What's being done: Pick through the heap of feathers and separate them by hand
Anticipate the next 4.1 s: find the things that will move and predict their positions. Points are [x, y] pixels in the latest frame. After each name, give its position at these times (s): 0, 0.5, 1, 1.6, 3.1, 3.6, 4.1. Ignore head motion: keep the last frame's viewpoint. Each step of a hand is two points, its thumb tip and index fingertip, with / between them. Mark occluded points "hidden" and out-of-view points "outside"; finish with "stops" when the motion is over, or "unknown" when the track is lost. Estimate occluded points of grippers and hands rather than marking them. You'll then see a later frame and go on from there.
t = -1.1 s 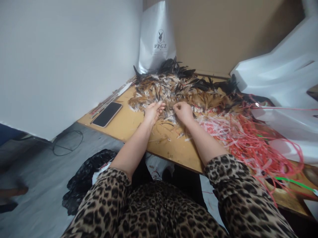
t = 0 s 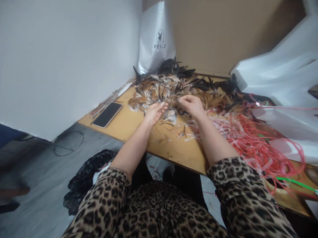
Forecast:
small bunch of brown feathers: [162, 98] [162, 97] [162, 98] [161, 98] [164, 99] [167, 100] [167, 102]
left hand: [164, 104]/[165, 104] [163, 104]/[164, 103] [162, 104]/[163, 103] [162, 103]/[163, 103] [165, 106]/[166, 105] [169, 107]/[170, 108] [171, 109]/[170, 111]
right hand: [179, 101]/[180, 101] [180, 101]/[180, 101] [180, 100]/[180, 96] [172, 114]/[171, 114] [171, 104]/[171, 103] [172, 102]/[175, 106] [173, 104]/[174, 106]

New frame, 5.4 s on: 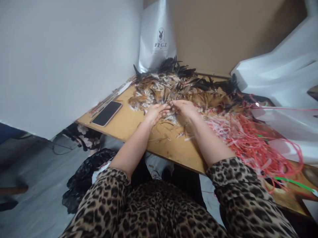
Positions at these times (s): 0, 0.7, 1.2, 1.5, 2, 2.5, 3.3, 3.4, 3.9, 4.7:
small bunch of brown feathers: [166, 99] [166, 99] [167, 100] [160, 97] [159, 97] [160, 97] [167, 100] stops
left hand: [167, 105]/[168, 106] [170, 107]/[169, 110] [170, 108]/[170, 111] [162, 102]/[162, 104] [161, 101]/[161, 103] [161, 101]/[162, 103] [169, 106]/[170, 109] [169, 107]/[170, 109] [170, 107]/[170, 109] [173, 108]/[172, 111]
right hand: [172, 102]/[170, 104] [169, 105]/[170, 106] [168, 105]/[170, 107] [169, 109]/[168, 110] [172, 112]/[171, 113] [174, 105]/[177, 107] [169, 104]/[173, 107] stops

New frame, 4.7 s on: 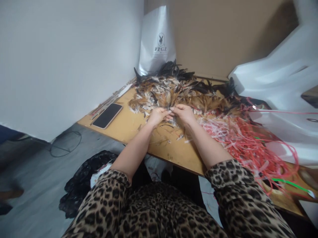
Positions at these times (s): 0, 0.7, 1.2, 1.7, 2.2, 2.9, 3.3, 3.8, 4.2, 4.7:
left hand: [173, 111]/[172, 114] [174, 113]/[172, 117] [174, 113]/[173, 115] [171, 113]/[172, 117] [173, 114]/[172, 117] [170, 109]/[171, 110] [170, 109]/[171, 111] [168, 107]/[169, 109] stops
right hand: [171, 108]/[173, 112] [170, 110]/[176, 116] [171, 109]/[176, 115] [168, 109]/[176, 115] [170, 108]/[177, 115] [170, 112]/[170, 109] [170, 111]/[171, 111] [200, 122]/[198, 123] [209, 128]/[206, 129] [203, 120]/[206, 123]

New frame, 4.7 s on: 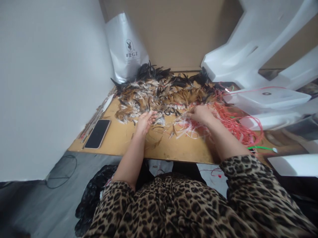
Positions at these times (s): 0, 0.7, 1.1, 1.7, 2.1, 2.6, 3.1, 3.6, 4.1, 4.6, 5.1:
small bunch of brown feathers: [151, 106] [152, 107] [152, 107] [152, 107] [152, 107] [152, 107] [152, 107] [155, 108] [142, 104] [148, 106] [148, 106]
thin pink plastic strip: hidden hidden hidden hidden [179, 117] [186, 110] [186, 106] [168, 121] [163, 115] [161, 111] [159, 111]
left hand: [152, 112]/[154, 112] [152, 113]/[153, 113] [152, 113]/[153, 113] [152, 113]/[153, 112] [152, 113]/[152, 112] [152, 113]/[153, 112] [152, 113]/[153, 113] [156, 115]/[158, 115] [143, 111]/[143, 109] [148, 113]/[148, 112] [148, 111]/[149, 110]
right hand: [187, 115]/[190, 116] [174, 108]/[175, 109] [177, 123]/[176, 120] [183, 124]/[184, 125] [181, 118]/[181, 119] [188, 107]/[189, 107] [189, 102]/[191, 101] [164, 121]/[165, 120] [185, 121]/[186, 122] [171, 108]/[169, 106] [162, 111]/[164, 113]

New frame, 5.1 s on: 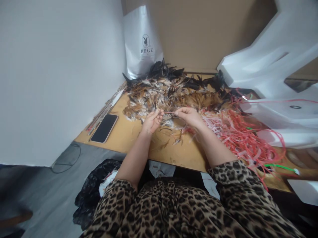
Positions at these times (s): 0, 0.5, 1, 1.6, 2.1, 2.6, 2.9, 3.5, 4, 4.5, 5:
small bunch of brown feathers: [158, 106] [165, 108] [167, 110] [171, 112] [175, 120] [173, 111] [168, 109] [178, 118] [172, 115] [175, 112] [173, 110]
thin pink plastic strip: [170, 113] [173, 116] [172, 119] [172, 120] [172, 125] [174, 119] [170, 119] [176, 121] [170, 122] [173, 119] [172, 119]
left hand: [158, 111]/[159, 110] [165, 115]/[167, 116] [168, 117]/[169, 119] [173, 121]/[171, 125] [178, 132]/[174, 135] [174, 120]/[173, 124] [168, 115]/[168, 118] [178, 125]/[176, 129] [172, 124]/[171, 128] [173, 121]/[173, 124] [173, 122]/[170, 124]
right hand: [174, 113]/[175, 115] [177, 116]/[176, 118] [176, 117]/[174, 119] [177, 118]/[176, 119] [173, 124]/[174, 126] [174, 119]/[176, 120] [171, 120]/[169, 122] [176, 119]/[177, 121] [172, 122]/[173, 125] [175, 119]/[176, 120] [172, 120]/[175, 119]

